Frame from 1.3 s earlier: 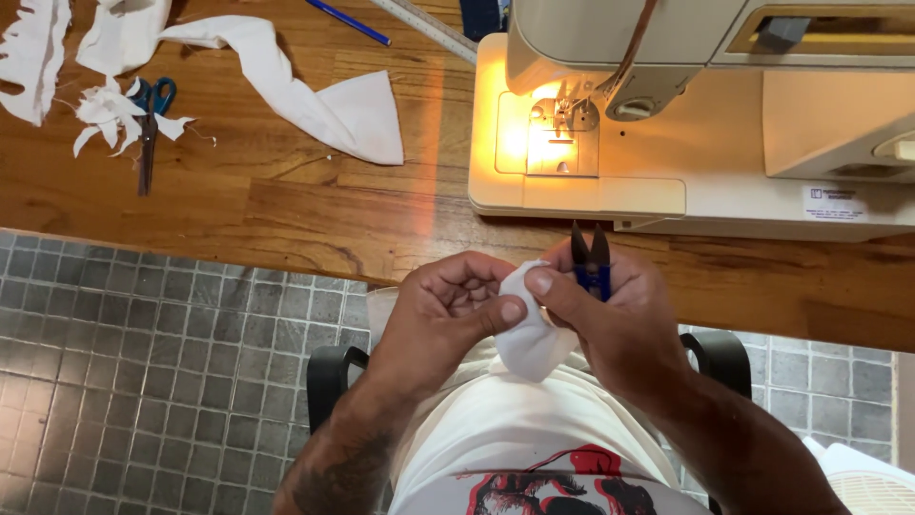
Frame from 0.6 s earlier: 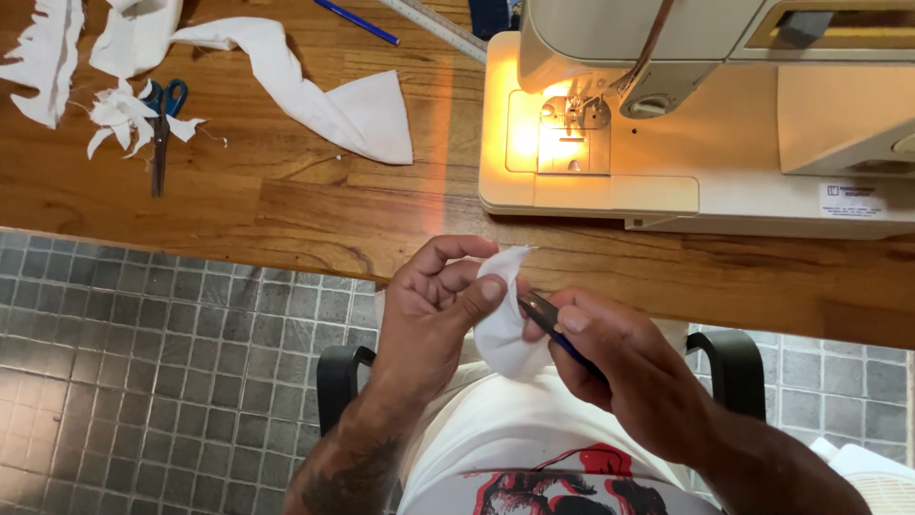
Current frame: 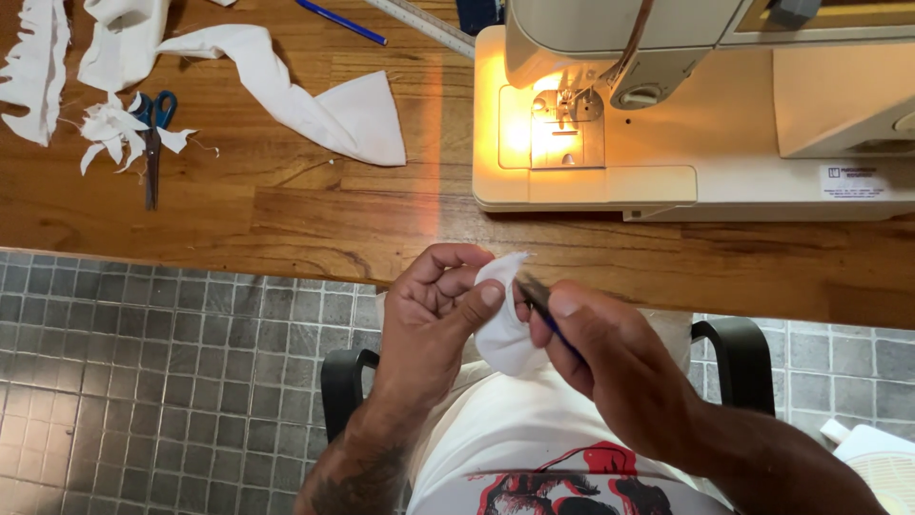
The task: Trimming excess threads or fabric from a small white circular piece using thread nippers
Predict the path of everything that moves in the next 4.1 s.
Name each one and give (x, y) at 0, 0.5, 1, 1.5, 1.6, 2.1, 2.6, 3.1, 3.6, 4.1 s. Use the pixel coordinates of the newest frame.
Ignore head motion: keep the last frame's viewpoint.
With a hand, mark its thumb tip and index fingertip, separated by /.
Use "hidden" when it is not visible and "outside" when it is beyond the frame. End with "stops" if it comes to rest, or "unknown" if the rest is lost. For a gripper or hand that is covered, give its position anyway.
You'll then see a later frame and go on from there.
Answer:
small white fabric piece: (505, 323) (517, 320) (527, 312) (534, 302) (532, 297) (560, 285) (587, 304) (586, 298) (565, 298) (563, 301)
blue thread nippers: (548, 315) (588, 255) (619, 233) (617, 247) (597, 270) (635, 305) (693, 248) (685, 238) (618, 243) (646, 257)
left hand: (498, 289)/(486, 263) (503, 292)/(465, 291) (514, 290)/(477, 301) (522, 262)/(524, 244) (521, 260)/(517, 239) (539, 232)/(529, 209) (587, 267)/(566, 224) (587, 254)/(566, 220) (561, 237)/(537, 213) (561, 255)/(540, 241)
right hand: (565, 295)/(545, 349) (532, 271)/(542, 272) (558, 240)/(558, 252) (595, 231)/(556, 245) (568, 256)/(539, 259) (596, 313)/(627, 332) (612, 253)/(610, 237) (608, 246)/(610, 241) (627, 253)/(591, 254) (578, 254)/(589, 249)

